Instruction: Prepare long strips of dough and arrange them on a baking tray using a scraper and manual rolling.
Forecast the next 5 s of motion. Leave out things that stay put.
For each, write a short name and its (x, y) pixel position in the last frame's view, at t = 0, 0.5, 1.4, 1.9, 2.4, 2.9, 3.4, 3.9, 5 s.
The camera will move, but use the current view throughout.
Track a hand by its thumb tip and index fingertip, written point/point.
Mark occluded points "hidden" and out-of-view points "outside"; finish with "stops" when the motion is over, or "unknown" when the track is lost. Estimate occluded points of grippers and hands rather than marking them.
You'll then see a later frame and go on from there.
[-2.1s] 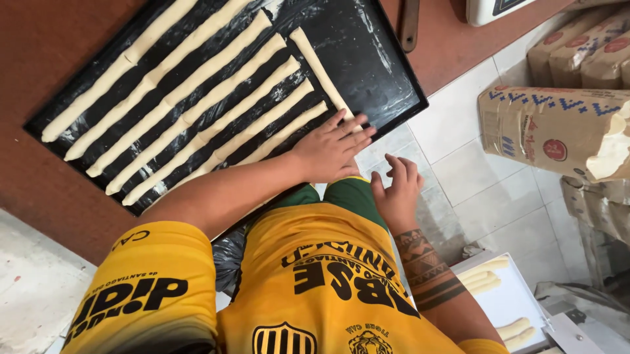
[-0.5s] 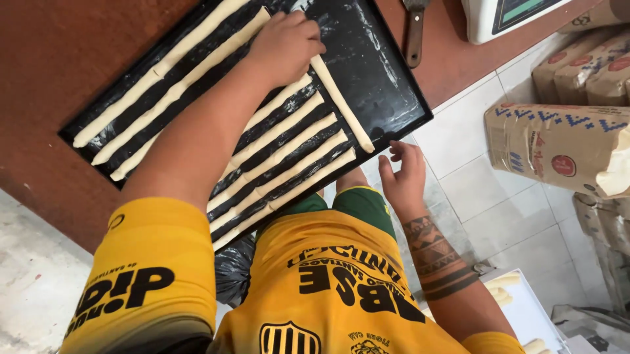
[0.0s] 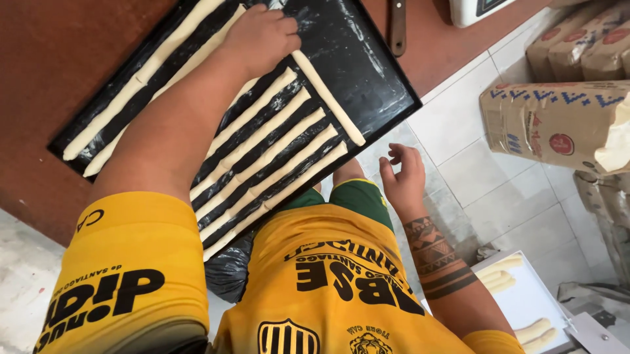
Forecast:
black baking tray: (241, 103) (241, 103) (227, 113) (192, 123) (354, 164) stops
short dough strip: (324, 92) (321, 90) (290, 101) stops
left hand: (273, 45)/(289, 49) (282, 53)/(299, 44) (305, 202)/(299, 199) (245, 213)/(238, 216) (231, 215)/(219, 216) (367, 224)/(356, 212) (506, 294)/(505, 283) (520, 295)/(521, 289) (512, 310)/(511, 300)
right hand: (384, 160)/(389, 147) (401, 177)/(407, 166) (369, 141)/(358, 150) (335, 139)/(341, 152) (418, 241)/(415, 240) (453, 316)/(445, 314) (469, 330)/(460, 325) (468, 321)/(466, 321) (477, 314)/(465, 304)

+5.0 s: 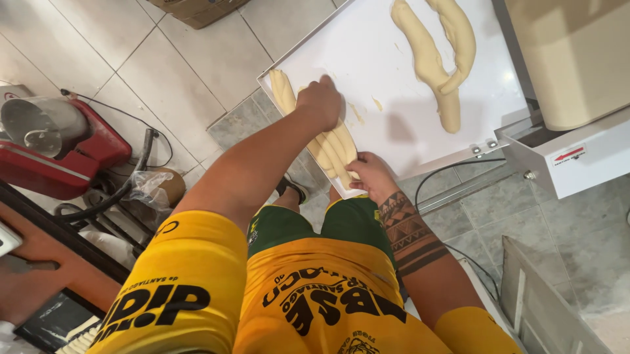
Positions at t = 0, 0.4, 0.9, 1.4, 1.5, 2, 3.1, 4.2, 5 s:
long dough strip: (344, 136) (344, 146) (245, 201) (157, 288) (148, 298) (161, 288) (157, 299) (165, 302) (163, 302)
left hand: (335, 113)/(326, 105) (328, 175)/(329, 159) (234, 258)/(224, 244) (176, 323)/(160, 318) (173, 330)/(162, 327) (185, 313)/(174, 315) (174, 314)/(164, 323) (190, 319)/(180, 328) (179, 315)/(169, 326)
right hand: (346, 162)/(352, 156) (361, 180)/(356, 161) (287, 254)/(284, 229) (150, 280)/(135, 275) (133, 289)/(118, 289) (138, 285)/(128, 286) (166, 312)/(151, 310) (173, 316)/(159, 310) (163, 316)/(144, 311)

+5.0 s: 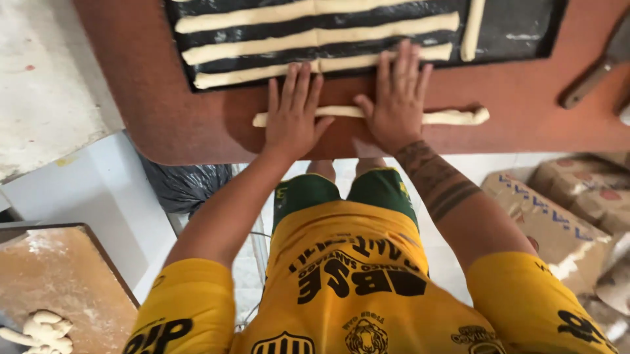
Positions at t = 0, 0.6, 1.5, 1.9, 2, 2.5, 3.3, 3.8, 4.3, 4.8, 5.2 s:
long dough strip: (369, 113) (373, 128) (399, 115) (391, 127) (395, 118) (392, 127) (392, 125) (384, 125) (379, 125) (376, 126) (381, 124)
left hand: (335, 129)/(323, 90) (415, 151)/(428, 113) (451, 116)/(458, 69) (421, 149)/(434, 111) (426, 127)/(442, 85) (362, 146)/(360, 110) (319, 131)/(305, 94) (304, 141)/(287, 104) (298, 157)/(288, 123) (306, 146)/(301, 112) (301, 132)/(284, 93)
right hand: (351, 107)/(381, 65) (425, 133)/(456, 91) (491, 78)/(536, 39) (427, 151)/(451, 109) (430, 122)/(465, 79) (399, 161)/(421, 121) (331, 139)/(345, 94) (320, 143)/(332, 93) (312, 150)/(320, 103) (313, 151)/(327, 108) (326, 133)/(353, 91)

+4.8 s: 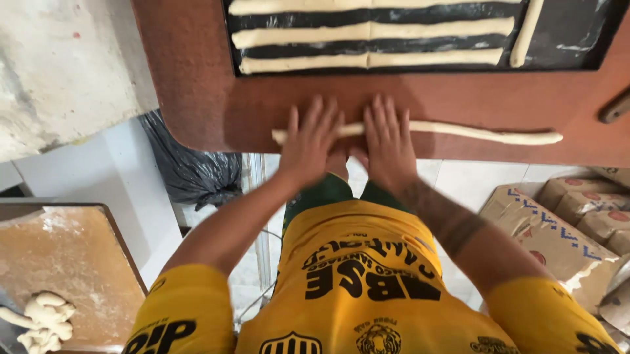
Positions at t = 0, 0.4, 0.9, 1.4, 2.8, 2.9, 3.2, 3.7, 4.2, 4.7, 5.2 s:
long dough strip: (415, 126) (421, 125) (420, 125) (414, 122) (395, 119) (394, 118) (344, 118) (392, 124) (536, 128) (608, 102) (603, 77)
metal scraper with wooden handle: (615, 108) (615, 108) (615, 108) (615, 108) (424, 127) (423, 127) (448, 125) (617, 97) outside stops
left hand: (341, 142)/(341, 107) (337, 127)/(326, 86) (327, 134)/(309, 96) (306, 128)/(294, 92) (287, 132)/(285, 114) (288, 132)/(287, 112) (295, 128)/(291, 116) (370, 137)/(368, 130) (571, 179)/(570, 143) (545, 86)/(571, 68) (590, 27)/(590, 29)
right hand: (347, 148)/(368, 105) (362, 130)/(395, 89) (374, 132)/(411, 93) (403, 134)/(434, 98) (431, 137)/(442, 151) (429, 136)/(440, 149) (463, 149)/(466, 137) (596, 133)/(594, 122) (512, 153)/(517, 128) outside (613, 125)/(623, 120)

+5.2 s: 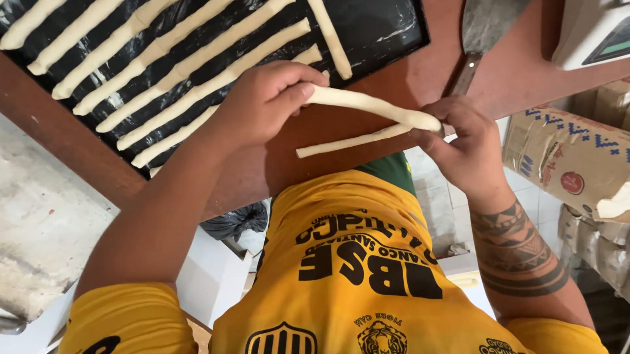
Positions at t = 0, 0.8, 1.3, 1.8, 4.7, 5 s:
long dough strip: (369, 104) (402, 117) (419, 100) (534, 153) (356, 25) (356, 28)
left hand: (310, 90)/(325, 78) (416, 135)/(411, 109) (434, 135)/(453, 100) (436, 138)/(438, 82) outside outside
right hand: (418, 129)/(424, 121) (408, 118)/(400, 103) (448, 161)/(433, 115) (534, 177)/(533, 151) (351, 49)/(360, 35) (360, 53)/(369, 36)

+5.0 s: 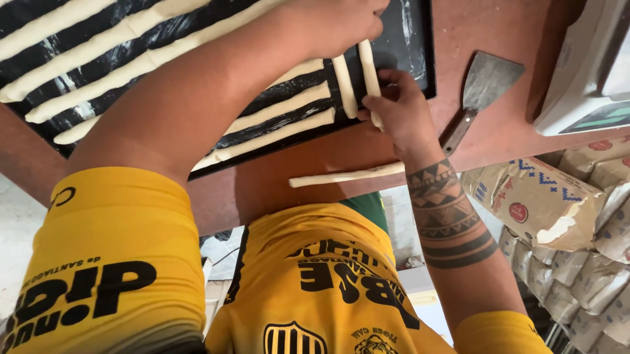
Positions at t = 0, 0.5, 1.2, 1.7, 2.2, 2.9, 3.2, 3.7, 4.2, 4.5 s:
long dough strip: (369, 69) (376, 83) (367, 68) (363, 53) (364, 52) (364, 52) (360, 51) (359, 60) (362, 49) (360, 45)
small dough scrap: hidden hidden hidden hidden (375, 122) (457, 74) (501, 49) stops
left hand: (362, 32)/(356, 26) (362, 64)/(371, 70) (367, 94)/(377, 99) (375, 104)/(372, 106) (366, 90)/(368, 100) (369, 91)/(381, 104) (360, 99)/(371, 102) (363, 91)/(381, 94) (358, 100)/(375, 93) (348, 127)/(380, 93)
right hand: (370, 93)/(379, 77) (385, 119)/(397, 105) (375, 125)/(387, 119) (378, 106)/(372, 124) (376, 120)/(381, 126) (487, 140)/(473, 140) (495, 66)/(515, 48) (376, 121)/(387, 111) (373, 123)/(382, 110) (354, 134)/(376, 106)

